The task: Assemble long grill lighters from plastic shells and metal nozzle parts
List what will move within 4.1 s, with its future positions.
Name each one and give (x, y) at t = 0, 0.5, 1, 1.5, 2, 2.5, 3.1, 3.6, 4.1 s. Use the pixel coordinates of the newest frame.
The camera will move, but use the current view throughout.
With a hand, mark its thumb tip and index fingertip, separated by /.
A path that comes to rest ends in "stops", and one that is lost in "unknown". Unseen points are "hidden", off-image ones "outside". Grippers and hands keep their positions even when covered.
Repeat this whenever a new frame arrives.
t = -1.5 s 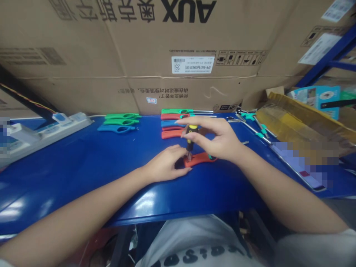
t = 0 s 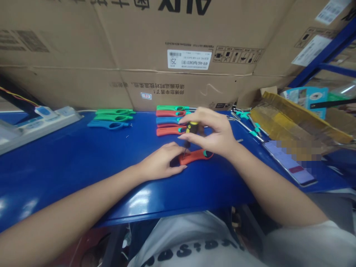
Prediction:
orange grill lighter: (197, 155) (198, 155) (196, 156) (196, 156) (196, 156) (196, 156) (195, 158) (192, 159) (187, 160)
black and yellow screwdriver: (191, 133) (189, 137) (185, 136) (193, 136) (185, 136) (194, 135) (190, 135) (193, 141) (183, 144)
right hand: (185, 134)/(180, 125) (189, 134)/(178, 122) (187, 134)/(175, 125) (185, 136)/(177, 124) (187, 132)/(174, 124) (186, 136)/(178, 126) (184, 139)/(175, 126) (182, 147)/(177, 137) (177, 149)/(169, 138)

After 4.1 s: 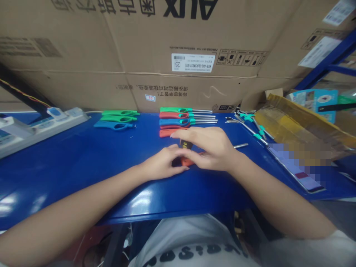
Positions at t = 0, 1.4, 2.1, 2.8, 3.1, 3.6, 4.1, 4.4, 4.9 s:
orange grill lighter: (189, 162) (183, 134) (178, 129) (181, 130) (178, 130) stops
black and yellow screwdriver: (185, 145) (251, 108) (244, 120) (238, 131) stops
blue plastic shell half: (113, 125) (113, 125) (113, 125) (113, 125) (113, 125) (122, 126) (125, 128) (171, 133) (190, 155)
blue plastic shell half: (113, 126) (113, 126) (113, 126) (113, 126) (113, 126) (122, 128) (125, 129) (170, 135) (189, 158)
left hand: (186, 168)/(190, 159) (172, 140)/(174, 133) (167, 132)/(168, 126) (168, 131)/(170, 127) (151, 120)/(152, 119) (122, 132)/(120, 132) (121, 122)/(119, 125) (163, 140)/(161, 141) (188, 165)/(193, 152)
right hand: (179, 151)/(171, 139) (242, 110)/(241, 111) (226, 129)/(224, 125) (199, 135)/(193, 127) (199, 137)/(196, 136) (201, 136)/(202, 138) (202, 136)/(204, 140) (199, 137)/(204, 141) (201, 143)/(196, 141)

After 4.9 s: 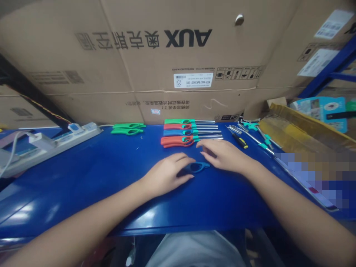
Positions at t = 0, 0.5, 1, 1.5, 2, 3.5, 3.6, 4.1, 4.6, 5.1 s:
blue plastic shell half: (191, 168) (187, 163) (190, 159) (197, 152) (197, 171) (193, 169) (194, 169) (189, 168) stops
blue plastic shell half: (191, 170) (187, 165) (190, 162) (187, 159) (189, 156) (185, 155) stops
metal nozzle with wires: hidden hidden hidden hidden hidden hidden hidden (233, 123) (209, 151) (208, 150)
left hand: (191, 177)/(196, 163) (177, 167)/(182, 160) (180, 167)/(187, 155) (182, 164)/(185, 152) (183, 165)/(184, 152) (175, 167)/(183, 164) (174, 168)/(183, 164) (168, 167)/(177, 163) (178, 166)/(179, 160) (183, 162)/(182, 161)
right hand: (203, 154)/(199, 152) (200, 172)/(203, 167) (206, 164)/(202, 156) (210, 145)/(209, 149) (207, 163)/(216, 165) (252, 142)/(251, 139) (253, 142)/(250, 139) (239, 129)/(238, 127) (211, 154)/(207, 151) (212, 153)/(207, 151)

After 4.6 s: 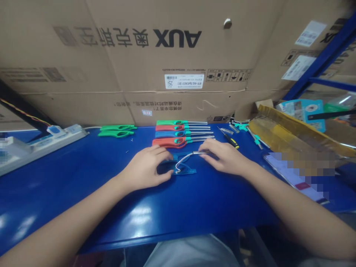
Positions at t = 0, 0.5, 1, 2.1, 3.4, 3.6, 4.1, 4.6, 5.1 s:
metal nozzle with wires: (201, 153) (200, 152) (203, 166) (202, 168) (202, 167) (202, 168) (202, 169) stops
left hand: (170, 170)/(171, 163) (175, 166)/(173, 164) (172, 162)/(171, 163) (172, 164)/(174, 164) (173, 169)/(175, 170) stops
right hand: (203, 156)/(199, 153) (204, 155)/(199, 153) (202, 170)/(199, 168) (199, 169)/(199, 170) (200, 170)/(201, 170) (197, 170)/(198, 171) (194, 172)/(198, 173) (194, 172)/(197, 174) (197, 172)/(196, 176)

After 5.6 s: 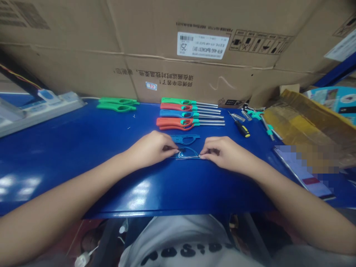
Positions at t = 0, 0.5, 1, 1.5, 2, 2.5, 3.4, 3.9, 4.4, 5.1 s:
blue plastic shell half: (184, 154) (185, 156) (184, 156) (186, 155) (187, 155) (187, 156) (191, 158) (190, 159) (192, 157) (190, 154)
metal nozzle with wires: (207, 156) (206, 158) (207, 158) (208, 157) (209, 157) (208, 156) (212, 158) (212, 157) (215, 159) (211, 154)
left hand: (177, 152)/(180, 152) (177, 153)/(180, 153) (179, 154)/(181, 155) (180, 153)/(180, 154) (180, 155)/(181, 152) (180, 161)/(186, 154) (186, 163)/(189, 155) (184, 163)/(190, 155) (183, 162)/(186, 158) (182, 159)/(183, 154)
right hand: (202, 156)/(202, 159) (203, 158)/(202, 162) (200, 158)/(204, 159) (203, 157)/(206, 158) (204, 158)/(207, 158) (195, 153)/(196, 150) (194, 154)/(197, 156) (194, 154)/(198, 156) (206, 150)/(208, 152) (207, 153)/(205, 154)

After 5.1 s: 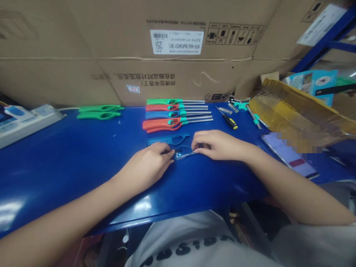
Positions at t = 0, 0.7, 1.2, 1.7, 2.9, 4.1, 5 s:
left hand: (172, 160)/(174, 155) (173, 158)/(180, 149) (174, 158)/(180, 155) (171, 158)/(178, 155) (172, 157)/(184, 153) (171, 159)/(178, 155) (175, 160)/(180, 153)
right hand: (197, 150)/(195, 152) (195, 152)/(193, 149) (191, 149)/(191, 151) (191, 150)/(188, 150) (191, 152)/(190, 154) (191, 151)/(189, 154) (187, 148)/(187, 151)

